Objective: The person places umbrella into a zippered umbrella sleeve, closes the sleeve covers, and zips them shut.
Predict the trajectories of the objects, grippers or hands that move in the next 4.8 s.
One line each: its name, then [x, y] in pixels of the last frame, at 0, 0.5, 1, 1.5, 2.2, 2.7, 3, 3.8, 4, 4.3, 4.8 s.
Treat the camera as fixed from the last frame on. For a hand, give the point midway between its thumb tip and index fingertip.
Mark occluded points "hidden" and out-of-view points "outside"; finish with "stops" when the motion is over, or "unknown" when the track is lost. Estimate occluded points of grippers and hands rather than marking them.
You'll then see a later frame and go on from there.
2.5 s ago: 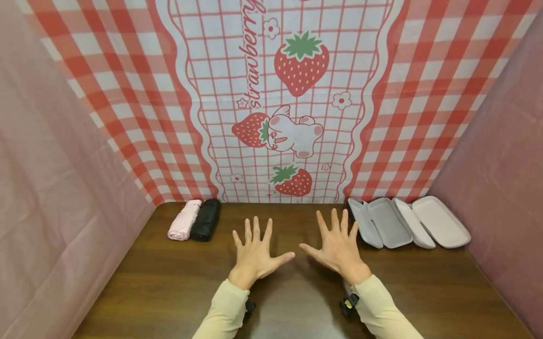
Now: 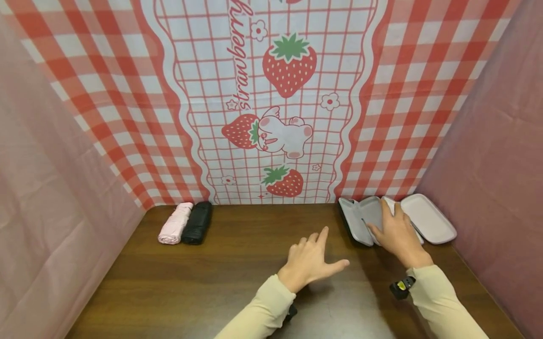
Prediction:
black zippered umbrella case with gray lining: [368, 221] [368, 221] [368, 221] [368, 221] [363, 224] [360, 226] [358, 227] [352, 230] [351, 230] [348, 230] [343, 230]
left hand: [342, 242] [346, 240] [351, 239] [354, 239] [349, 241] [347, 241] [343, 241] [337, 247] [335, 248] [333, 248] [326, 248]
right hand: [380, 211] [386, 219] [393, 229] [399, 232] [397, 233] [392, 232] [390, 233] [384, 235] [383, 236] [380, 235] [374, 236]

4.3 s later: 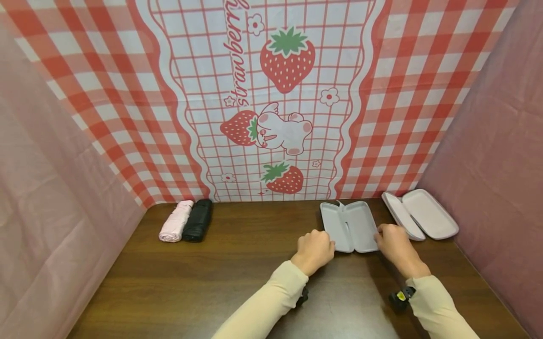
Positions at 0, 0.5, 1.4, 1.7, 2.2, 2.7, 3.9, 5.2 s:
black zippered umbrella case with gray lining: [349, 227] [343, 227] [331, 228] [326, 227] [318, 228] [312, 230] [299, 242] [289, 253]
left hand: [333, 244] [326, 245] [314, 247] [309, 247] [301, 247] [294, 249] [279, 249] [268, 243]
right hand: [381, 232] [375, 233] [364, 238] [358, 237] [349, 233] [343, 236] [329, 244] [316, 243]

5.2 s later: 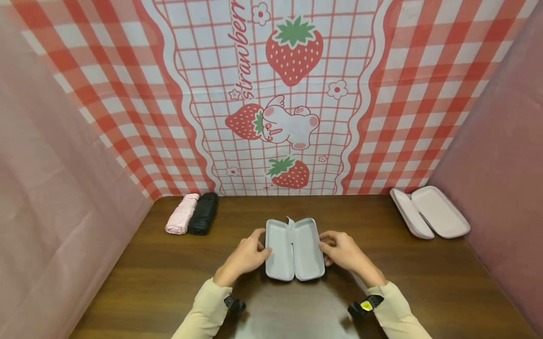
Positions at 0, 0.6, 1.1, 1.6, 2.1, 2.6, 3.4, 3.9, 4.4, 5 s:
left hand: [273, 238] [266, 239] [245, 236] [231, 232] [227, 224] [218, 218] stops

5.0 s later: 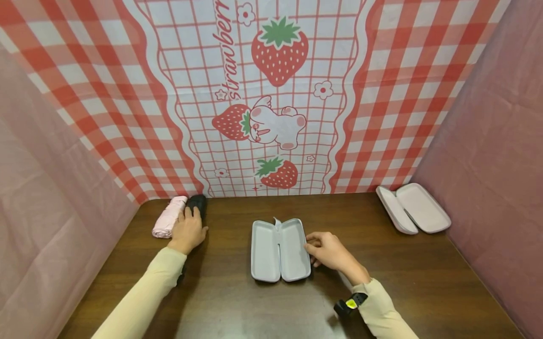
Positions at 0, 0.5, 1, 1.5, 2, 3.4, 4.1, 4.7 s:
black folded umbrella: [194, 217] [195, 219] [195, 223] [193, 223] [193, 224] [216, 233] [224, 231] [233, 231]
left hand: [207, 217] [207, 223] [205, 223] [204, 221] [204, 224] [226, 229] [232, 228] [240, 228]

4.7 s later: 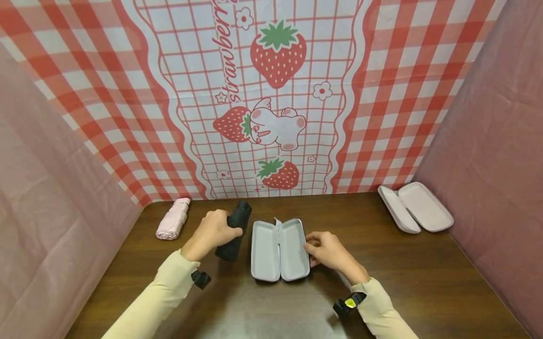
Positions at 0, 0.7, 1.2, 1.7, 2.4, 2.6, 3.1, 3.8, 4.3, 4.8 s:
black folded umbrella: [234, 232] [244, 234] [249, 236] [253, 238] [262, 245] [262, 248] stops
left hand: [242, 229] [248, 229] [253, 231] [258, 234] [265, 243] [266, 244] [266, 245] [267, 243] [262, 243] [259, 243]

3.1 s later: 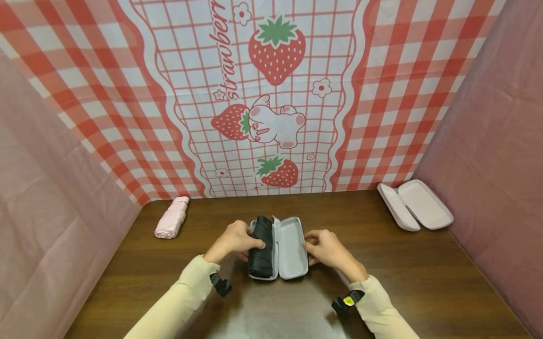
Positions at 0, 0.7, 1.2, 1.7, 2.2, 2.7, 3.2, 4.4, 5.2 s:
black folded umbrella: [261, 247] [263, 249] [261, 250] [262, 250] [265, 249] [265, 250] [265, 250] [276, 252] [274, 257]

